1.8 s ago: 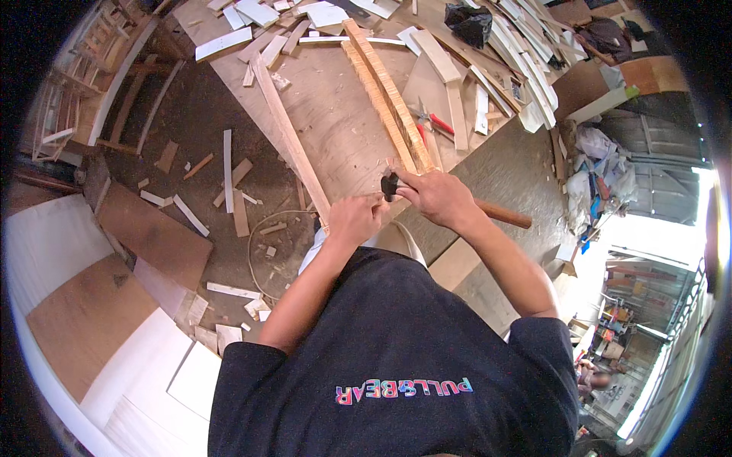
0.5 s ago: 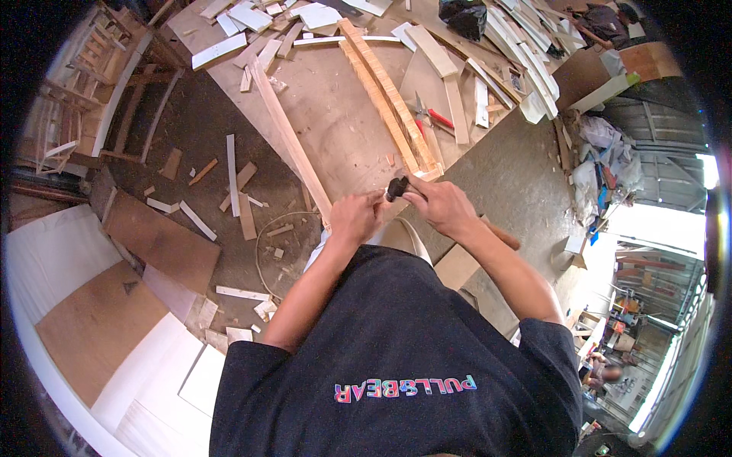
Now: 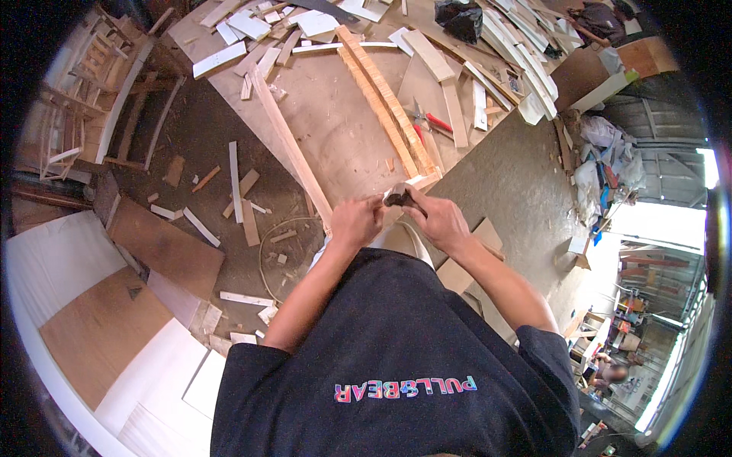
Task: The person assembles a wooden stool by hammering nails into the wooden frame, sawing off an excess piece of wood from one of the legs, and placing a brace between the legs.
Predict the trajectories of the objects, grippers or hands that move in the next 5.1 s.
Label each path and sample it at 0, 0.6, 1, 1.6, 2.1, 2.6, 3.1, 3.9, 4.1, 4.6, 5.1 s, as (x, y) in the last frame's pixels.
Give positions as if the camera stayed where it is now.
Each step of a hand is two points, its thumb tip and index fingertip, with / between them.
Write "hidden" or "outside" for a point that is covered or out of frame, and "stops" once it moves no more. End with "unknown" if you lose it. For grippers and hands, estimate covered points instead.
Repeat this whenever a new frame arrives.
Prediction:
wooden stool with white top: (352, 160) (353, 159) (353, 159) (351, 161) (353, 159) (352, 156) (368, 139) (380, 78) (361, 76) (314, 116) (324, 137)
hammer with wooden handle: (414, 207) (418, 208) (412, 217) (410, 219) (435, 211) (438, 213) (463, 162) (430, 123) (460, 135) stops
left hand: (379, 209)/(384, 199) (378, 211)/(379, 200) (383, 212)/(378, 195) (382, 211)/(381, 197) (388, 209)/(384, 194) (388, 205)/(380, 203) (410, 157)/(392, 160) (431, 91)/(396, 68) (416, 78)/(382, 66) (312, 152)/(305, 134) (315, 194)/(318, 179)
right hand: (408, 209)/(407, 188) (410, 211)/(415, 188) (405, 218)/(412, 198) (404, 218)/(412, 195) (427, 210)/(438, 195) (430, 214)/(440, 202) (458, 164)/(466, 151) (433, 127)/(433, 110) (442, 128)/(428, 100) (418, 140)/(400, 102) (395, 176)/(378, 144)

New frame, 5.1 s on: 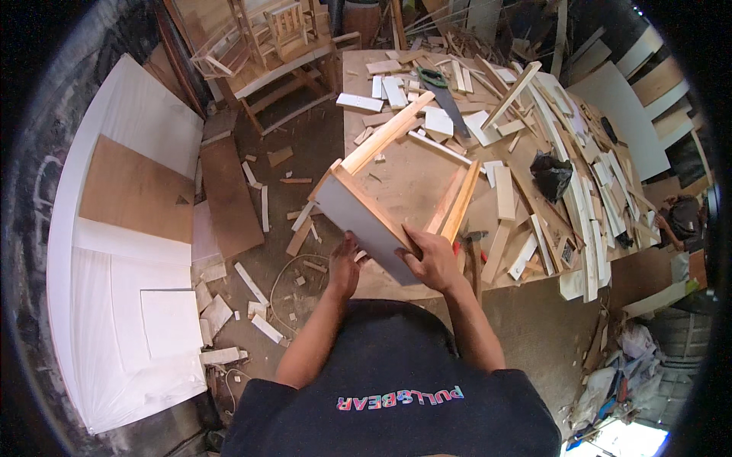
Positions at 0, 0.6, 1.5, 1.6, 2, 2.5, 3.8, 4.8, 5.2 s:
wooden stool with white top: (383, 206) (396, 212) (399, 218) (397, 218) (397, 212) stops
hammer with wooden handle: (477, 260) (477, 260) (477, 260) (477, 260) (475, 257) (497, 254) (453, 165) (425, 236) (415, 251)
small nail: hidden hidden hidden hidden hidden hidden (398, 171) (408, 261) (371, 261)
left hand: (347, 234)/(358, 229) (362, 252)/(367, 257) (380, 263)/(387, 266) (383, 262)/(389, 263) (448, 261)/(450, 262) (465, 263)/(467, 261) (400, 170)/(395, 169) (406, 262)/(404, 256) (374, 258)/(376, 257)
right hand: (402, 253)/(405, 224) (386, 270)/(389, 256) (404, 270)/(408, 259) (412, 272)/(418, 260) (465, 273)/(478, 263) (480, 269)/(482, 269) (444, 188)/(451, 189) (412, 261)/(416, 256) (401, 265)/(407, 266)

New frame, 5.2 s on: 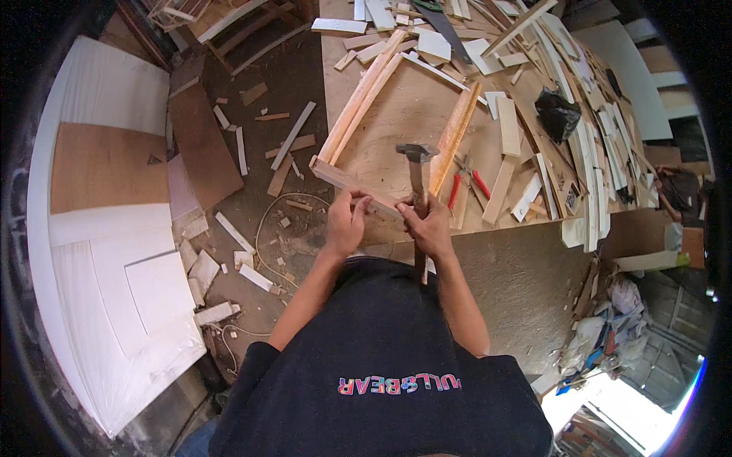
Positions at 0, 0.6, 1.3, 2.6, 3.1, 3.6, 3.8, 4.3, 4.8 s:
hammer with wooden handle: (419, 192) (447, 221) (400, 215) (395, 214) (394, 207) (404, 197) (395, 202) (393, 211) (390, 214)
left hand: (368, 199)/(369, 197) (369, 194)/(368, 190) (370, 195)/(369, 189) (370, 195)/(369, 191) (359, 163)/(366, 148) (361, 163)/(366, 147) (362, 164)/(365, 149) (358, 171)/(363, 153) (360, 167)/(361, 153)
right hand: (400, 207)/(406, 206) (430, 226)/(432, 227) (402, 231)/(410, 212) (397, 231)/(406, 202) (400, 224)/(411, 188) (408, 222)/(421, 184) (403, 222)/(410, 184) (397, 230)/(406, 196) (400, 232)/(405, 200)

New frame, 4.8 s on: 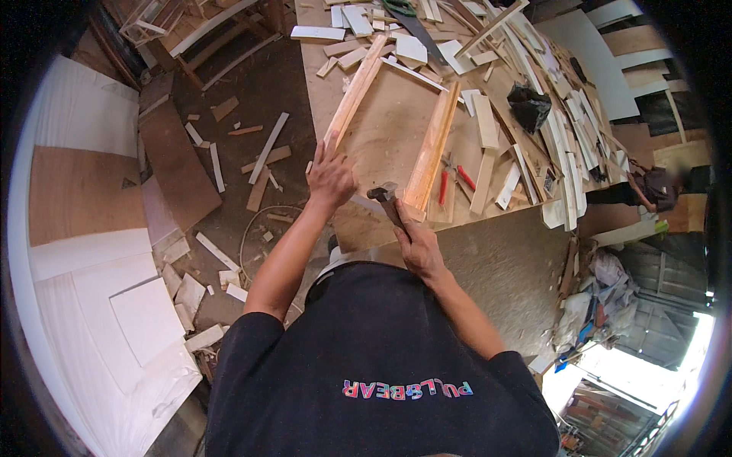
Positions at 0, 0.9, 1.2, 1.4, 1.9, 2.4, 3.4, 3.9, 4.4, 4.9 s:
wooden stool with white top: (382, 145) (381, 147) (383, 146) (382, 148) (380, 150) (388, 152) (393, 146) (434, 120) (423, 144) (391, 146)
hammer with wooden handle: (393, 213) (387, 214) (395, 212) (404, 206) (395, 208) (448, 219) (448, 172) stops
left hand: (351, 171)/(351, 158) (350, 171)/(350, 162) (351, 170)/(350, 162) (350, 172)/(349, 165) (347, 171)/(345, 162) (305, 177)/(294, 164) (297, 157)/(303, 155) (378, 93)/(369, 76) (335, 137)/(332, 99) (341, 162)/(336, 139)
right hand: (401, 229)/(403, 198) (394, 233)/(391, 203) (398, 228)/(400, 196) (401, 225)/(405, 193) (395, 228)/(398, 192) (441, 232)/(455, 212) (417, 213)/(427, 205) (500, 183)/(483, 170) (478, 213)/(461, 197) (438, 214)/(426, 203)

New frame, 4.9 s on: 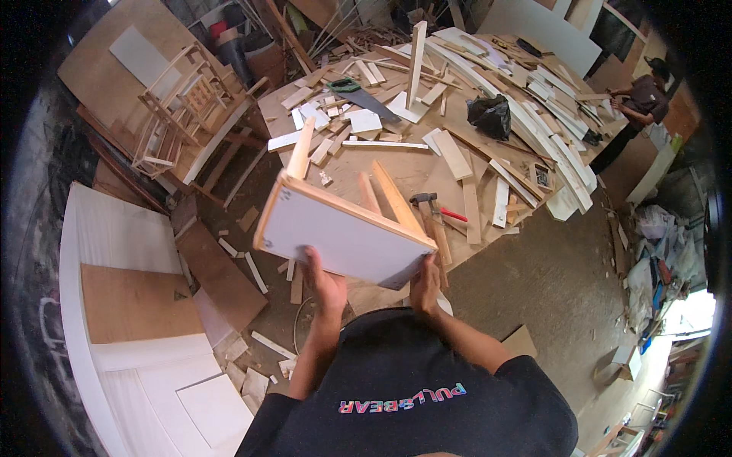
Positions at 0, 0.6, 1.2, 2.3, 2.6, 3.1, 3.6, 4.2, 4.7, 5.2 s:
wooden stool with white top: (345, 223) (314, 205) (337, 215) (361, 271) (365, 269) (355, 266) (377, 297) stops
left hand: (306, 251)/(307, 232) (285, 146)/(294, 156) (341, 122)/(366, 129) (344, 252)/(355, 238) (303, 277)/(320, 246) (290, 274)/(300, 245) (241, 228)/(253, 223) (264, 173)/(271, 173) (303, 141)/(308, 141) (312, 138)/(316, 140)
right hand: (425, 260)/(414, 255) (348, 320)/(347, 267) (315, 292)/(313, 266) (369, 283)/(366, 273) (364, 276)/(375, 262) (313, 304)/(349, 304) (226, 234)/(236, 226) (295, 171)/(298, 170) (339, 146)/(343, 147) (364, 119)/(382, 108)

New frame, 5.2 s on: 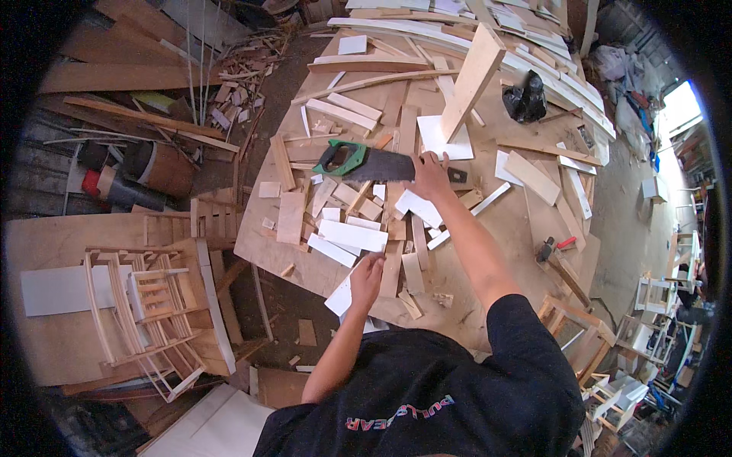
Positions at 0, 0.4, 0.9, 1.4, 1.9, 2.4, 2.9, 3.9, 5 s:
wooden stool with white top: (575, 335) (575, 335) (575, 335) (575, 335) (575, 335) (575, 335) (541, 356) (560, 356) (562, 360)
hand saw with green handle: (383, 167) (387, 201) (359, 358) (398, 413) (459, 450) (533, 426) (573, 401) (606, 363) (590, 353)
left hand: (380, 261)/(380, 255) (346, 262)/(348, 254) (287, 330)/(309, 326) (385, 423)/(389, 410) outside (572, 405)/(575, 395) (590, 330)/(608, 300) (607, 330)/(607, 316) (611, 331)/(605, 325)
right hand: (405, 182)/(414, 154) (416, 183)/(424, 190) (434, 356)/(431, 366) (420, 417)/(413, 408) (456, 451)/(456, 450) (528, 430)/(519, 435) (566, 409)/(559, 414) (604, 370)/(597, 378) (583, 365)/(576, 368)

